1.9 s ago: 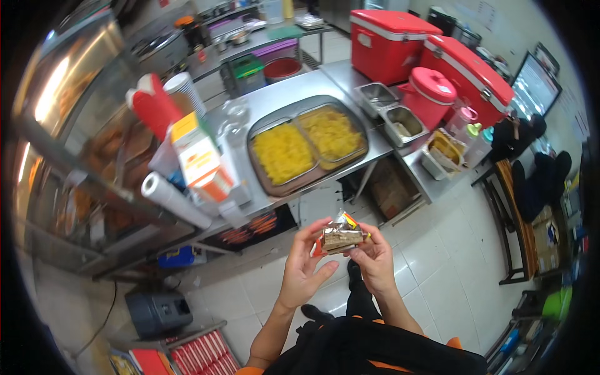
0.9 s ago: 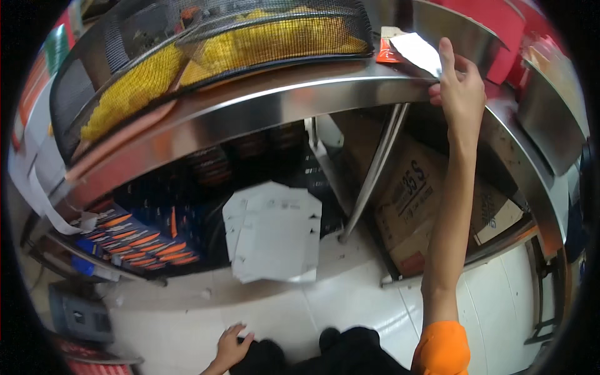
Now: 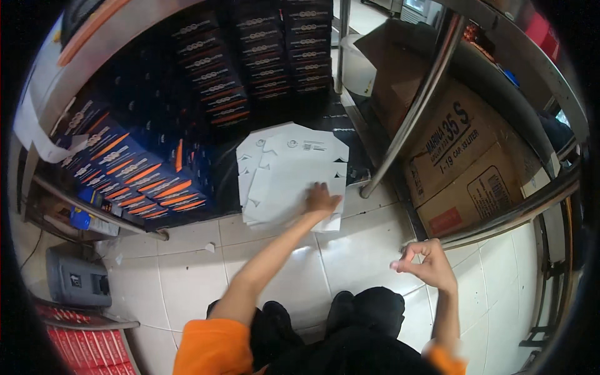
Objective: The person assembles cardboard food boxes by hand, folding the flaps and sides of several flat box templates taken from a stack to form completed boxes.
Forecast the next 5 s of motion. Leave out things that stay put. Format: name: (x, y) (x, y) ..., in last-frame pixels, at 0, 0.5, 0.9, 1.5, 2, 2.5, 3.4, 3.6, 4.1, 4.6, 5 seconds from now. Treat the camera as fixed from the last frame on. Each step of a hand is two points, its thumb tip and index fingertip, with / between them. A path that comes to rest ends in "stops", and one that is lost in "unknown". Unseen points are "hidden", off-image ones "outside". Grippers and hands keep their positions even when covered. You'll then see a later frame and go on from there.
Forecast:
blue and orange cardboard food box: (295, 178) (299, 170) (292, 159) (336, 136) (299, 134) (331, 178) (315, 162) (300, 177) (273, 201) (262, 205) (273, 191)
left hand: (340, 197)/(322, 185) (315, 157)/(313, 166) (318, 171)/(328, 167) (340, 135)/(348, 127) (337, 181)/(344, 164) (309, 187)/(323, 193) (266, 190)/(273, 181) (265, 186)/(279, 181) (271, 196)/(283, 192) (283, 199)/(296, 196) (324, 212)/(328, 213)
right hand: (395, 265)/(403, 267) (368, 212)/(368, 201) (330, 204)/(330, 174) (366, 191)/(364, 157) (335, 196)/(342, 167) (363, 147)/(352, 135) (372, 140)/(364, 139) (308, 230)/(315, 189) (292, 220)/(288, 210) (289, 214)/(285, 213) (313, 208)/(302, 170)

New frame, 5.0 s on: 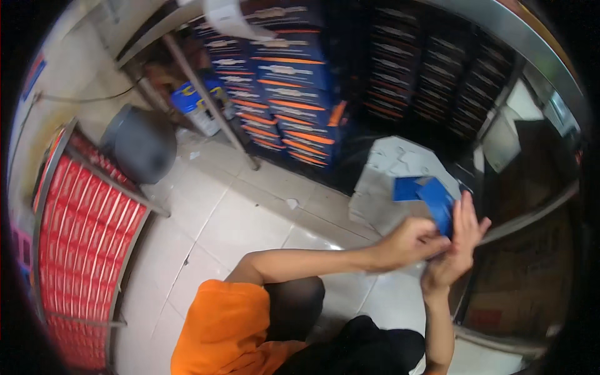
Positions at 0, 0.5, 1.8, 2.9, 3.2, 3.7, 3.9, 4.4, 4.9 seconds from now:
blue and orange cardboard food box: (427, 204) (423, 240) (430, 203) (397, 199) (396, 201) (395, 203) (399, 206) (403, 208) (399, 204)
left hand: (440, 245)/(438, 247) (391, 230)/(386, 228) (410, 193)/(411, 165) (369, 162)/(370, 182) (376, 179)/(377, 183) (375, 187)/(377, 175) (382, 206)/(393, 185) (379, 204)/(394, 195) (382, 205)/(382, 181)
right hand: (457, 239)/(456, 202) (452, 225)/(451, 229) (401, 244)/(407, 245) (429, 207)/(430, 198) (428, 209)/(425, 208) (402, 223)/(416, 192) (399, 230)/(414, 195) (408, 226)/(410, 207) (403, 233)/(416, 206)

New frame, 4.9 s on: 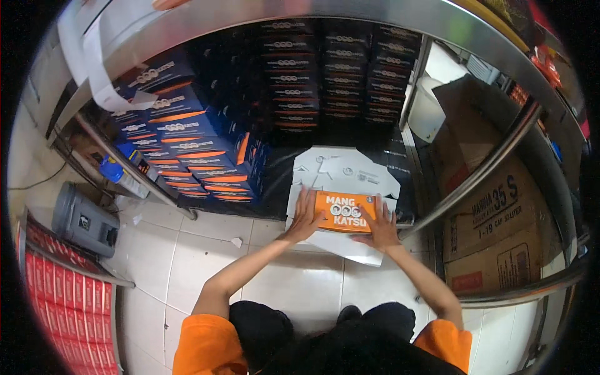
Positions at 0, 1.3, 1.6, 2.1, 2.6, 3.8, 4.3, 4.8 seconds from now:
blue and orange cardboard food box: (349, 175) (349, 175) (349, 175) (349, 175) (349, 175) (372, 180) (365, 160) (374, 184)
left hand: (327, 218)/(319, 195) (315, 245)/(316, 207) (315, 188)/(318, 171) (185, 101)/(161, 93) (320, 172)/(317, 165) (358, 175)/(369, 177) (391, 180)/(400, 184) (358, 175)/(347, 193)
right hand: (355, 238)/(360, 209) (310, 31)/(314, 17) (346, 97)/(352, 82) (215, 36)/(223, 32) (400, 178)/(402, 178) (366, 228)/(373, 197) (403, 194)/(413, 166) (402, 152)/(393, 143)

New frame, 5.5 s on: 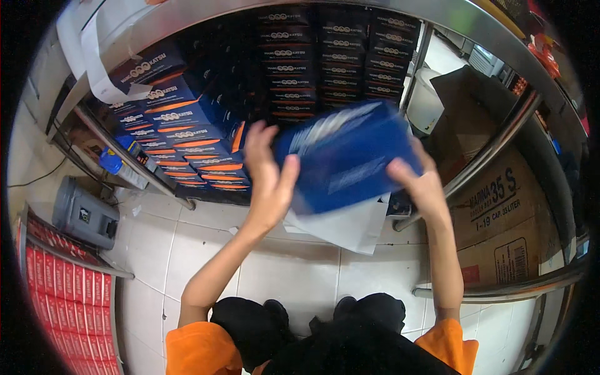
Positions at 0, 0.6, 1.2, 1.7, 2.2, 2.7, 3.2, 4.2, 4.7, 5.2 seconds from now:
blue and orange cardboard food box: (345, 157) (317, 158) (303, 188) (348, 199) (333, 174) (337, 195) (330, 176) (340, 198) stops
left hand: (302, 162)/(285, 141) (279, 160)/(287, 150) (285, 178)/(292, 169) (302, 223)/(296, 222) (291, 215)/(287, 214) (297, 223)/(292, 219) (251, 140)/(250, 136) (292, 194)/(289, 190) (296, 205)/(298, 201) (308, 190)/(311, 198)
right hand: (389, 172)/(394, 144) (337, 191)/(357, 165) (311, 211)/(310, 198) (331, 209)/(341, 170) (326, 228)/(326, 216) (324, 236)/(329, 218) (343, 189)/(363, 147) (363, 190)/(364, 186) (360, 198)/(360, 199) (377, 193)/(371, 202)

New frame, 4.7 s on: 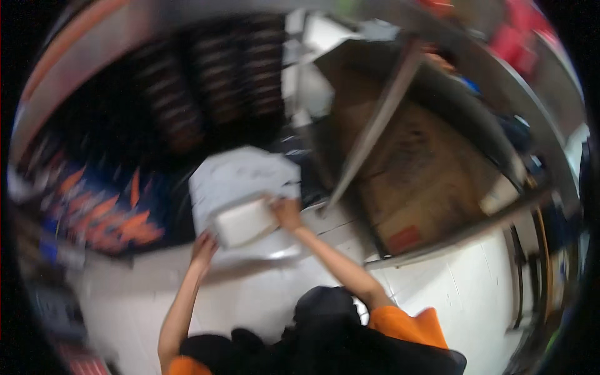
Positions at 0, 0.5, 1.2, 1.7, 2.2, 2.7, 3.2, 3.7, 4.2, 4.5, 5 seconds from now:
blue and orange cardboard food box: (246, 222) (248, 222) (246, 220) (245, 213) (237, 204) (243, 133) (227, 125) stops
blue and orange cardboard food box: hidden (246, 175) (246, 175) (246, 175) (246, 175) (246, 175) (246, 175) (252, 207) (217, 172) (199, 182) (227, 205)
left hand: (212, 234)/(213, 229) (215, 217)/(222, 223) (241, 241)/(239, 216) (233, 232)/(240, 216) (224, 215)/(207, 200) (216, 171)/(194, 168) (264, 219)/(254, 208) (295, 220)/(280, 208) (227, 179)/(242, 175) (224, 195)/(239, 186) (208, 221)/(222, 225)
right hand: (270, 204)/(272, 205) (282, 195)/(281, 204) (276, 240)/(261, 204) (272, 228)/(256, 209) (265, 222)/(250, 186) (260, 135)/(272, 133) (265, 118)/(270, 108) (333, 198)/(330, 196) (252, 218)/(249, 190) (246, 216)/(240, 187) (246, 163)/(242, 145)

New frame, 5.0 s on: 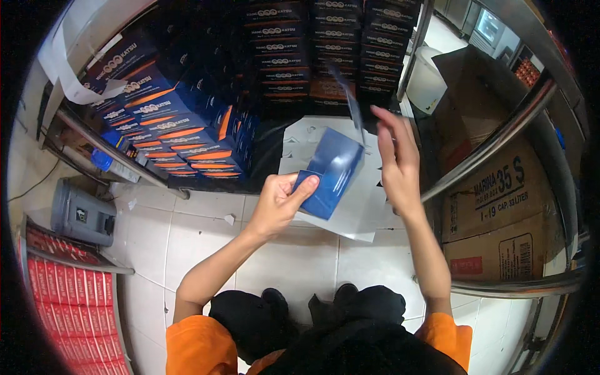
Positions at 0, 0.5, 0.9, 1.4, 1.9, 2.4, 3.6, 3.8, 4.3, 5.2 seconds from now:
blue and orange cardboard food box: (333, 169) (318, 190) (365, 187) (365, 218) (369, 144) (365, 180) (301, 214) (317, 202) (315, 223) (312, 221)
left hand: (317, 178)/(325, 186) (307, 181)/(290, 197) (338, 195)/(316, 206) (329, 187)/(300, 191) (279, 157)/(288, 144) (277, 177)/(288, 173) (245, 206)/(243, 172) (286, 215)/(290, 201) (325, 241)/(321, 236) (323, 234)/(316, 232)
right hand: (376, 135)/(375, 117) (330, 190)/(336, 177) (356, 198)/(364, 189) (343, 229)/(356, 193) (420, 134)/(425, 127) (297, 245)/(309, 230) (283, 286)/(281, 271) (317, 251)/(318, 237) (348, 210)/(343, 184) (336, 242)/(345, 227)

